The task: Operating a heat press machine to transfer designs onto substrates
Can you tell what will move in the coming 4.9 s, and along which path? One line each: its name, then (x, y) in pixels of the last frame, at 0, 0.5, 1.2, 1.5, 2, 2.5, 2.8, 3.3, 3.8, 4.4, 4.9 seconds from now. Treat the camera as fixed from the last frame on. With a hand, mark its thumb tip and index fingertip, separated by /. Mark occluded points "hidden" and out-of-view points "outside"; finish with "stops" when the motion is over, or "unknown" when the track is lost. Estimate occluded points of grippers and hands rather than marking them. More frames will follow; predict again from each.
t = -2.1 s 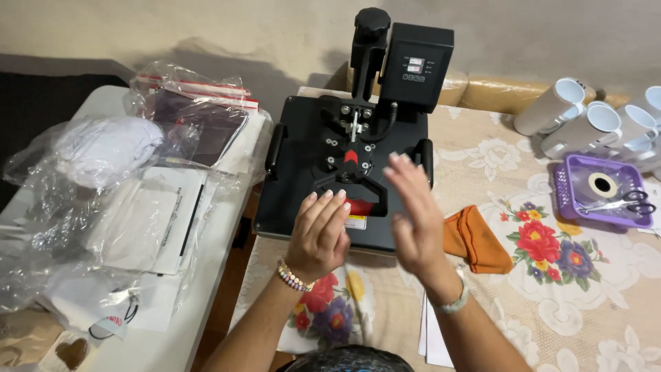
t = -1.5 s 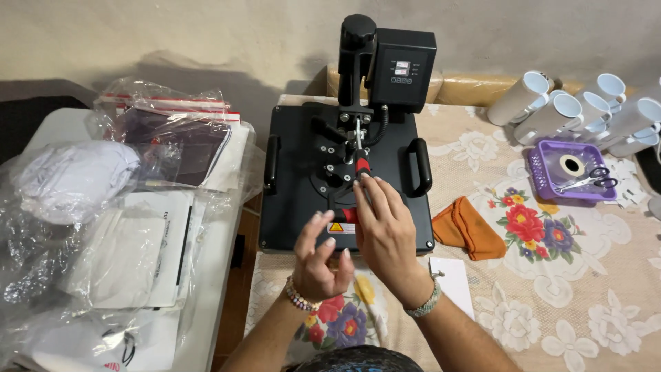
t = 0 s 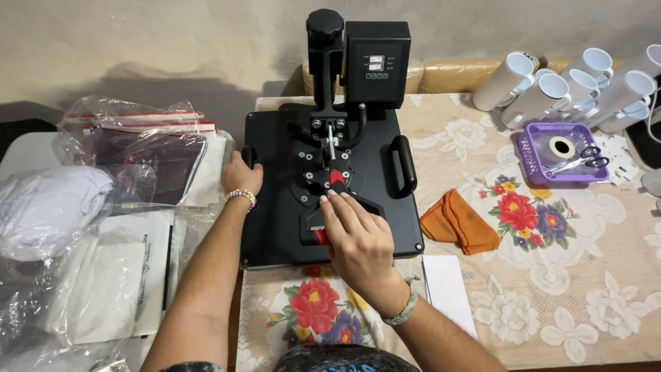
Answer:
right hand: (332, 217)/(321, 199) (334, 222)/(321, 200) (332, 224)/(319, 199) (334, 225)/(321, 200) (329, 215)/(320, 198) (330, 213)/(320, 197) (329, 214)/(318, 199) (329, 216)/(317, 199) (334, 223)/(319, 195) (337, 183)/(321, 168) (331, 2)/outside

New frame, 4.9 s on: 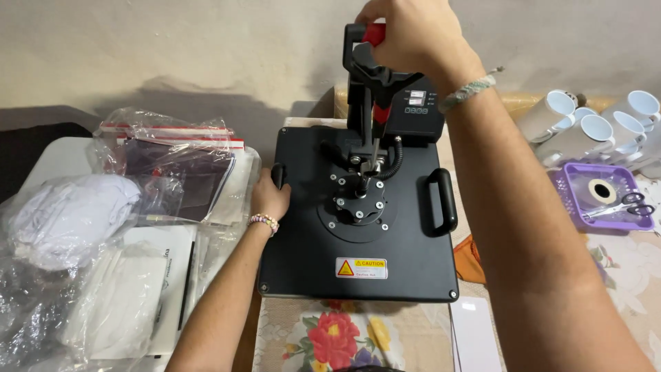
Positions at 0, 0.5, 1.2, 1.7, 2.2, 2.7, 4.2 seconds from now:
black swing-away heat press: (358, 202) (363, 203) (386, 201) (436, 170) (452, 146) (444, 147) (444, 147)
brown Teflon sheet: hidden hidden (370, 231) (370, 231) (370, 231) (357, 231) (360, 307)
left hand: (285, 184)/(275, 180) (288, 187)/(276, 180) (321, 199)/(311, 200) (400, 202)/(398, 207) (469, 184)/(451, 190) (286, 229)/(285, 224) (232, 344)/(236, 345)
right hand: (391, 43)/(366, 25) (376, 47)/(392, 44) (497, 326)/(505, 311) (522, 364)/(521, 349) (516, 356)/(513, 346) (436, 254)/(439, 251) (496, 367)/(494, 367)

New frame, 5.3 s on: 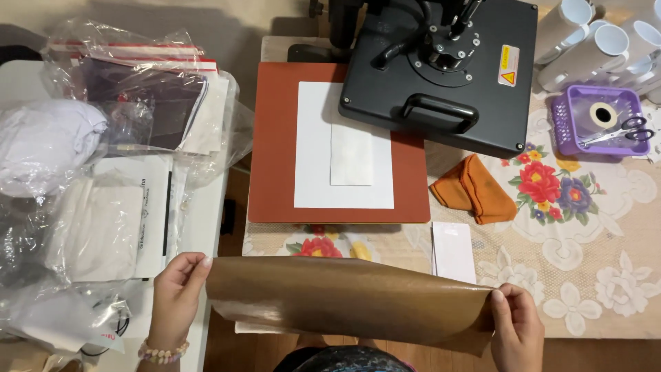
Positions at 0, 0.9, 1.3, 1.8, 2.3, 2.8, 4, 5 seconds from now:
brown Teflon sheet: (349, 300) (334, 272) stops
white rectangular fabric piece: (352, 148) (337, 143) (295, 146) (278, 169) (268, 194) (268, 210) outside hidden
left hand: (208, 260)/(212, 261) (227, 209)/(228, 205) (222, 163)/(228, 164) (232, 208)/(242, 209) (287, 232)/(290, 238) (288, 232)/(287, 232) outside (436, 288)/(436, 259)
right hand: (498, 291)/(495, 295) (366, 161)/(376, 153) (332, 146)/(343, 139) (345, 165)/(349, 161) (322, 219)/(324, 213) (321, 237)/(321, 240) (270, 307)/(267, 303) (455, 267)/(463, 258)

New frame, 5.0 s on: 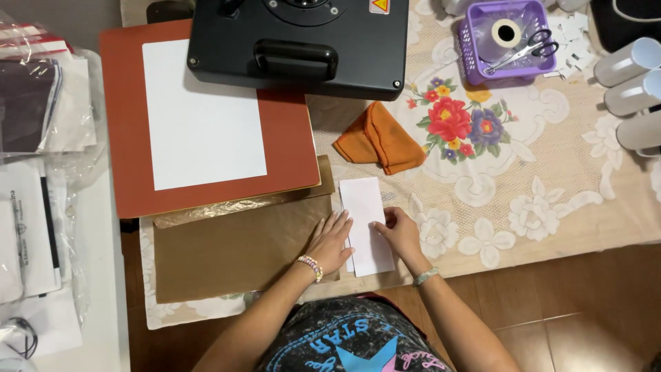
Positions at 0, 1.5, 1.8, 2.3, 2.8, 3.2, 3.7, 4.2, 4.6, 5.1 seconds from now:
brown Teflon sheet: (238, 246) (238, 246) (238, 246) (238, 246) (250, 248) (248, 252) (249, 252) (251, 258) stops
pale pink rectangular transfer sheet: (367, 225) (230, 133) (231, 118) (228, 107) stops
left hand: (352, 251)/(351, 221) (196, 154)/(191, 145) (202, 136)/(189, 126) (175, 148)/(168, 145) (170, 271)/(149, 267) (172, 270)/(157, 269) (175, 265)/(160, 263) (165, 278)/(155, 266) (174, 232)/(176, 218) (170, 269)/(182, 260)
right hand: (373, 225)/(384, 215) (275, 209)/(281, 196) (336, 221)/(337, 211) (311, 232)/(306, 224) (320, 242)/(327, 225) (320, 249)/(328, 233) (321, 241)/(337, 225) (330, 248)/(336, 240) (334, 252)/(338, 242) (338, 255)/(339, 249)

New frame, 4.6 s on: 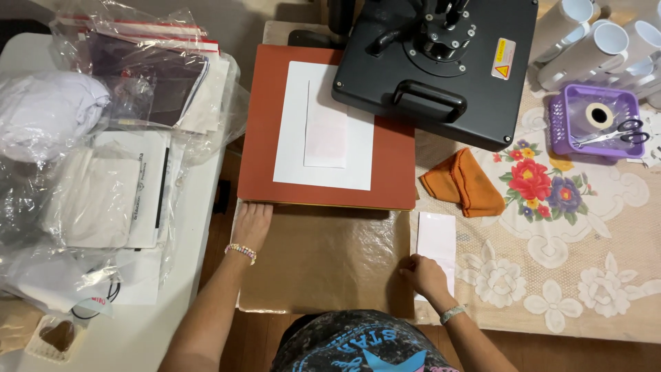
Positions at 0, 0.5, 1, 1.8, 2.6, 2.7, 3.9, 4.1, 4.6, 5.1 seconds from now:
brown Teflon sheet: (326, 260) (330, 260) (324, 232) (338, 216) (322, 203) (319, 199) (329, 169) (326, 175) (332, 146) (331, 137)
left hand: (263, 220)/(269, 208) (256, 251)/(268, 246) (263, 144)/(262, 127) (256, 169)/(254, 174) (258, 117)/(261, 120) (258, 116)/(260, 120) (253, 113)/(252, 116) (250, 106)/(248, 109) (255, 109)/(247, 102) (252, 101)/(243, 91)
right hand: (402, 274)/(405, 266) (404, 278)/(403, 273) (403, 288)/(404, 282) (408, 281)/(403, 275) (377, 303)/(388, 312) (376, 300)/(387, 307) (398, 234)/(411, 231) (401, 241)/(407, 232) (409, 213)/(416, 205) (408, 196)/(421, 193)

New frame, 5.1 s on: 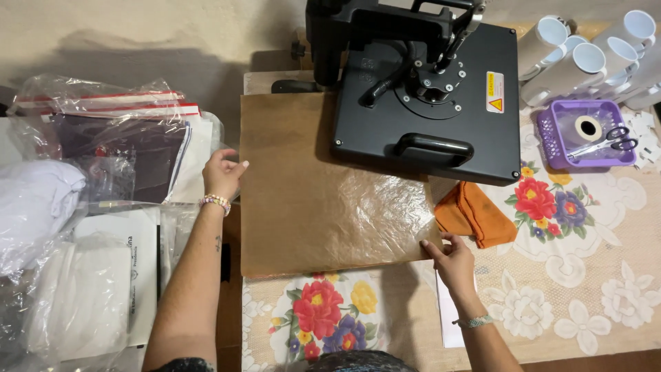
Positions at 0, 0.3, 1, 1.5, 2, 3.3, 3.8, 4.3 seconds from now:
black swing-away heat press: (427, 93) (427, 93) (430, 95) (431, 97) (421, 141) (344, 164) (342, 162) (338, 167)
left hand: (246, 164)/(234, 155) (266, 207)/(250, 190) (419, 288)/(410, 278) (434, 289)/(428, 253) (412, 314)/(414, 280) (261, 162)/(239, 128) (257, 163)/(242, 126) (258, 166)/(238, 129)
right hand: (426, 244)/(438, 237) (426, 245)/(445, 239) (455, 154)/(462, 134) (458, 153)/(457, 136) (408, 195)/(400, 193) unknown

